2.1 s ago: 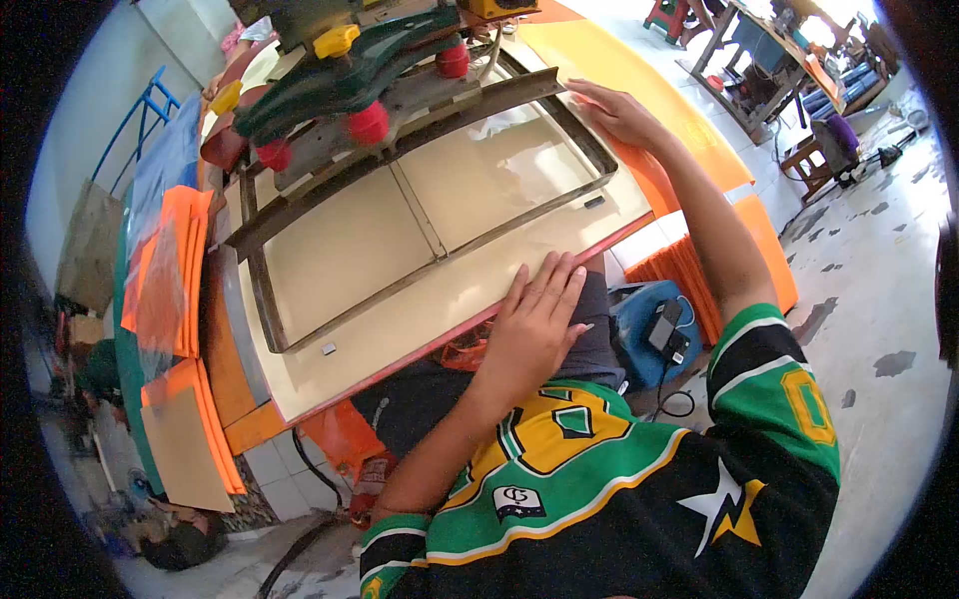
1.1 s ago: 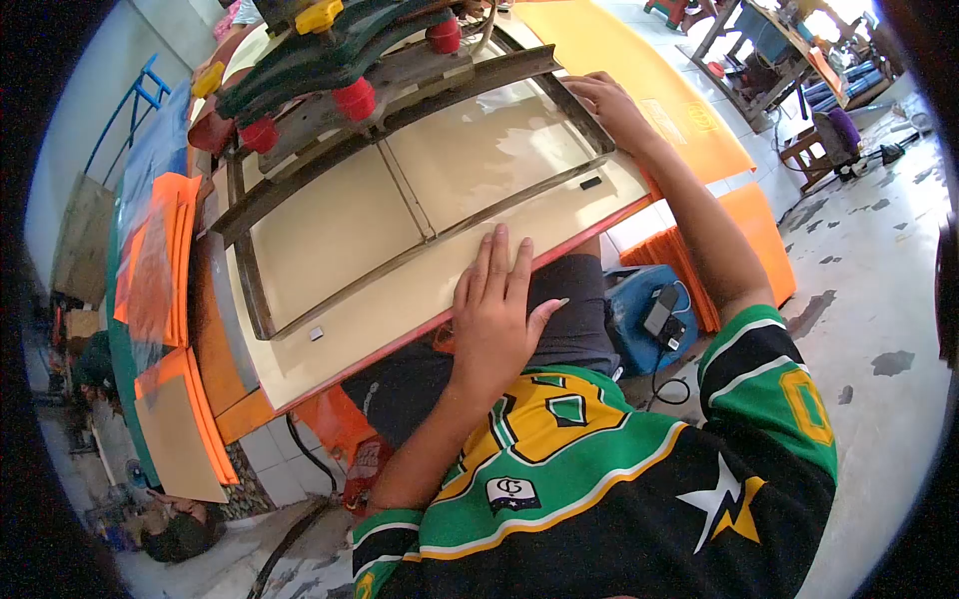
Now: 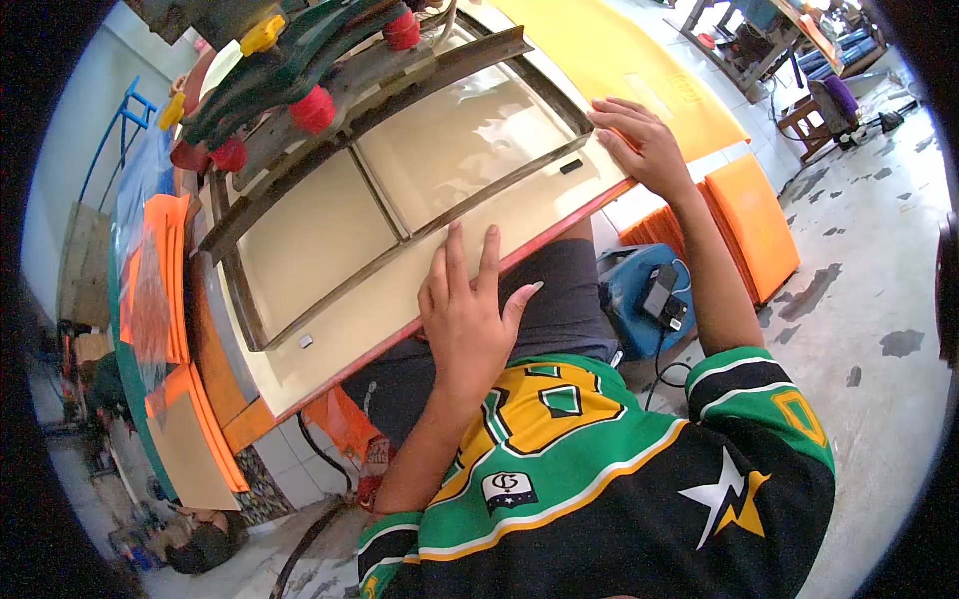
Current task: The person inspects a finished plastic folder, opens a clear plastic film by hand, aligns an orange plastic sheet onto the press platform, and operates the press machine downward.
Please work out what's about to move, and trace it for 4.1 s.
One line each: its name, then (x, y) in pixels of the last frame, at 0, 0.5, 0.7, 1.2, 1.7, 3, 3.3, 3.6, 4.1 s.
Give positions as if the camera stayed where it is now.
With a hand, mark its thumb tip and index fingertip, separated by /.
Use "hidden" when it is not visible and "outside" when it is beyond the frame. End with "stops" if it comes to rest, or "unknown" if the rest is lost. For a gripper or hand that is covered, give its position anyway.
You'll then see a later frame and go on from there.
left hand: (530, 287)/(493, 230) (531, 290)/(490, 232) (531, 291)/(491, 232) (536, 291)/(494, 231) (537, 297)/(493, 232) (516, 301)/(490, 250) (515, 302)/(487, 260) (513, 305)/(484, 267) (510, 305)/(481, 280)

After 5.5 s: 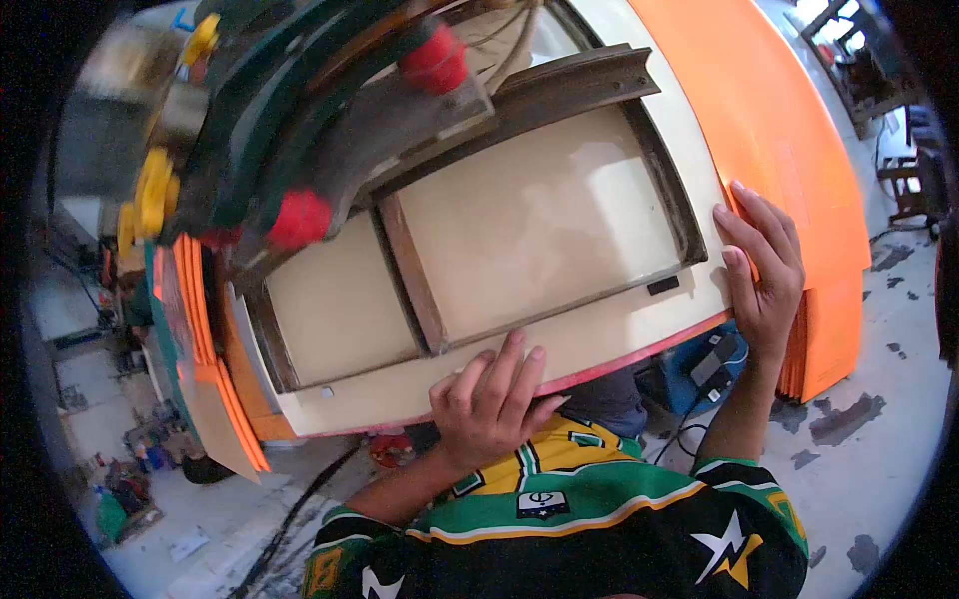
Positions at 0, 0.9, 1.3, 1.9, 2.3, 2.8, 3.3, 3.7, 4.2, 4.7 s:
clear plastic film sheet: (174, 286) (174, 286) (174, 286) (174, 286) (174, 286) (162, 285) (178, 386) (301, 429) (316, 428) (299, 421)
clear plastic film sheet: (174, 286) (174, 286) (174, 286) (174, 286) (174, 286) (162, 285) (178, 386) (301, 429) (316, 428) (299, 421)
left hand: (556, 397)/(532, 355) (561, 401)/(537, 358) (557, 402)/(533, 363) (404, 507)/(379, 492) (189, 346)/(170, 337) (155, 356)/(158, 346) (197, 524)/(193, 510) (287, 559)/(294, 555) (332, 537)/(331, 520) (357, 512)/(332, 501)
right hand: (729, 244)/(729, 212) (731, 243)/(726, 216) (732, 249)/(726, 221) (753, 235)/(749, 193) (768, 230)/(756, 188) (774, 228)/(759, 185) (786, 370)/(773, 278) (318, 512)/(303, 454) (364, 507)/(340, 467) (339, 509)/(343, 500)

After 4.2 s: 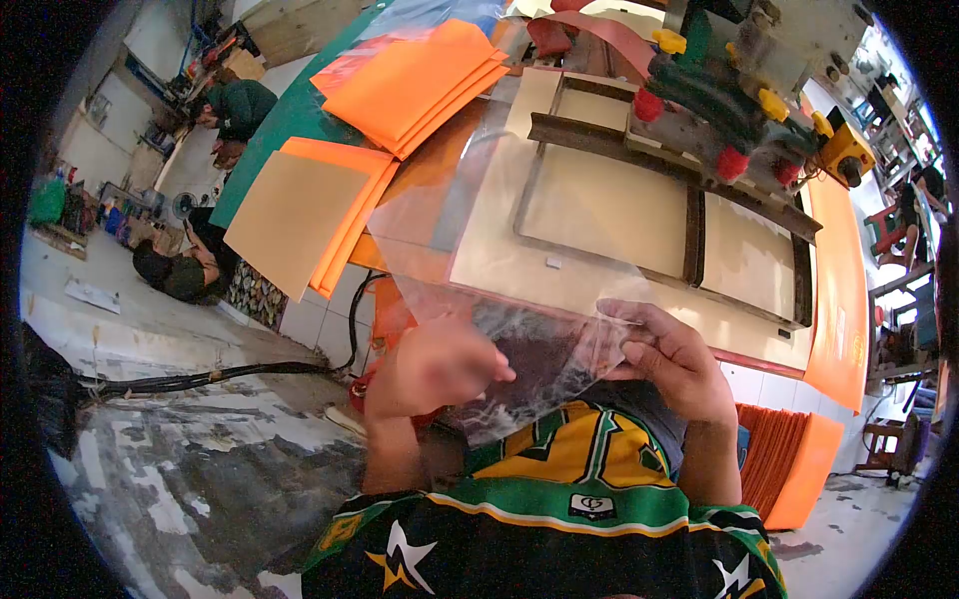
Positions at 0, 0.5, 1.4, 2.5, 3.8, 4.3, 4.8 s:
clear plastic film sheet: (502, 285) (497, 264) (498, 259) (483, 308) (487, 312) (477, 298) (509, 292)
clear plastic film sheet: (502, 285) (497, 264) (498, 259) (483, 308) (487, 312) (477, 298) (509, 292)
left hand: (490, 388)/(500, 369) (611, 353)/(573, 334) (607, 351)/(587, 337) (606, 345)/(611, 301) (612, 350)/(598, 339) (611, 332)/(614, 316) (617, 314)/(608, 309)
right hand: (627, 349)/(605, 308) (609, 335)/(602, 334) (608, 343)/(606, 339) (622, 322)/(613, 328) (634, 357)/(634, 315) (627, 343)/(621, 343) (634, 346)/(639, 348)

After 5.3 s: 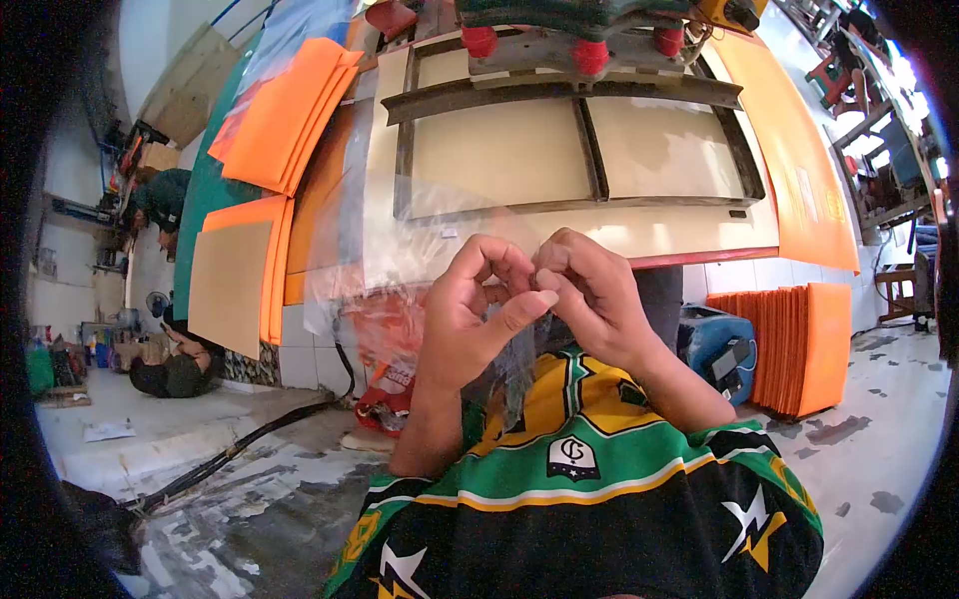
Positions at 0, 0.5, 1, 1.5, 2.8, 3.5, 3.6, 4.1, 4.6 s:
clear plastic film sheet: (420, 270) (424, 270) (420, 269) (417, 270) (416, 271) (410, 270) (409, 275) (456, 276) (483, 263)
clear plastic film sheet: (420, 270) (424, 270) (420, 269) (417, 270) (416, 271) (410, 270) (409, 275) (390, 279) (293, 373)
left hand: (542, 292)/(523, 267) (544, 308)/(514, 271) (551, 313)/(519, 288) (544, 315)/(519, 291) (506, 300)/(499, 306) (498, 300)/(492, 310) (491, 297)/(486, 308) (469, 286)/(461, 296) (190, 420)/(191, 413)
right hand: (545, 279)/(551, 277) (539, 280)/(546, 278) (538, 278)/(542, 276) (535, 280)/(540, 278) (510, 321)/(528, 295) (510, 319)/(523, 304) (515, 310)/(524, 302) (527, 288)/(527, 277) (608, 218)/(586, 187)

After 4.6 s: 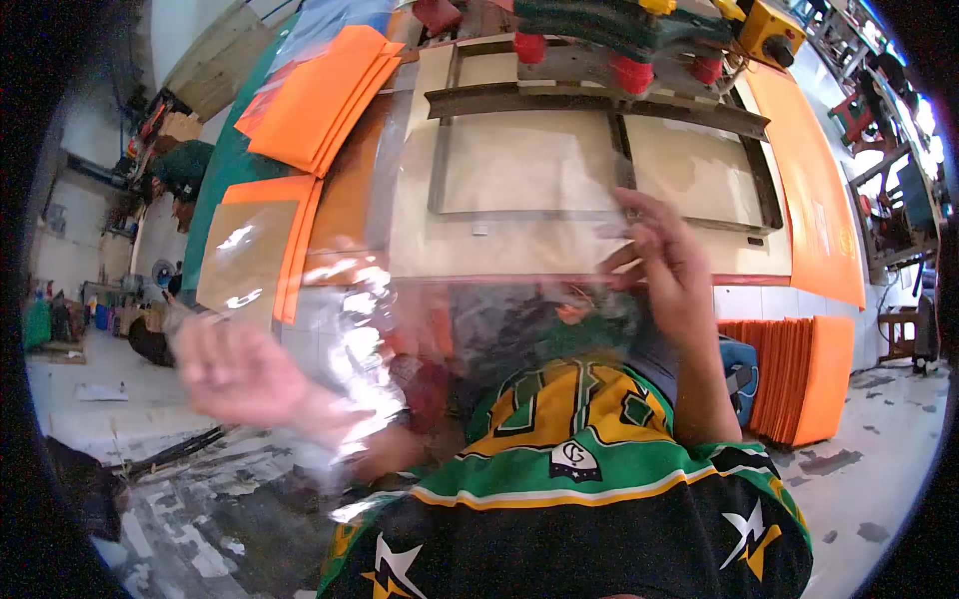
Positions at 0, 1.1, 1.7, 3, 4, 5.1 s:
clear plastic film sheet: (517, 262) (534, 271) (601, 302) (547, 331) (563, 294) (468, 307)
clear plastic film sheet: (315, 352) (476, 279) (505, 294) (225, 101) (303, 98) (303, 98)
left hand: (199, 388)/(200, 382) (513, 327)/(501, 310) (508, 276)/(494, 261) (162, 143)/(158, 141) (536, 289)/(542, 282) (357, 266)/(377, 274)
right hand: (640, 232)/(622, 200) (634, 233)/(603, 203) (619, 359)/(643, 343) (629, 309)/(631, 308) (599, 316)/(634, 232) (593, 245)/(588, 230)

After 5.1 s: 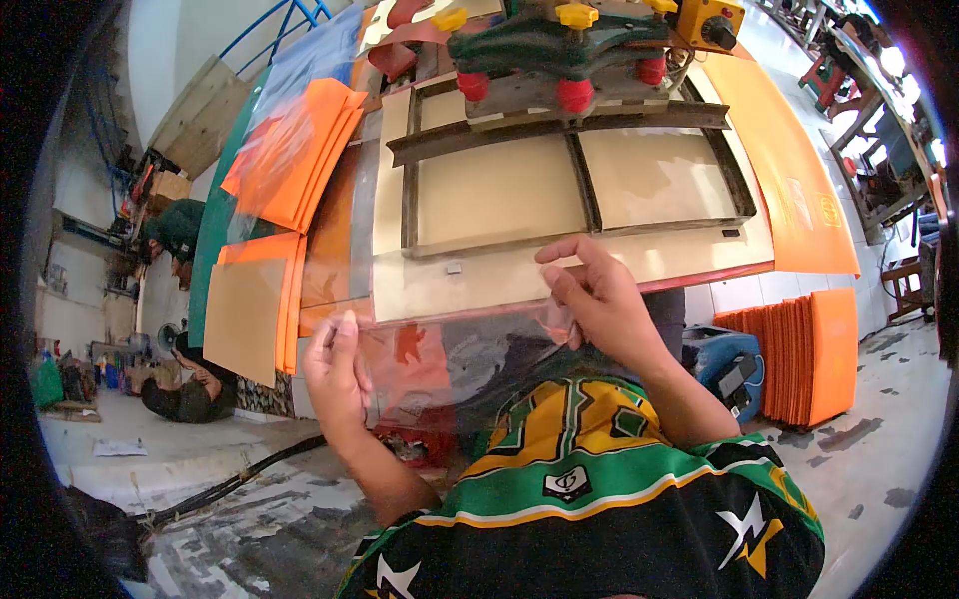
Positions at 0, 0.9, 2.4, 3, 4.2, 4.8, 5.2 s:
clear plastic film sheet: (442, 344) (365, 350) (480, 213) (485, 197) (481, 203) stops
left hand: (339, 318)/(359, 323) (270, 364)/(284, 354) (383, 159)/(382, 166) (385, 130)/(395, 121) (380, 282)/(374, 271) (399, 296)/(390, 281) (394, 295)/(388, 284)
right hand: (552, 271)/(547, 256) (490, 370)/(479, 347) (584, 297)/(581, 279) (546, 310)/(542, 260) (535, 312)/(539, 266) (531, 311)/(536, 265) (527, 312)/(534, 266)

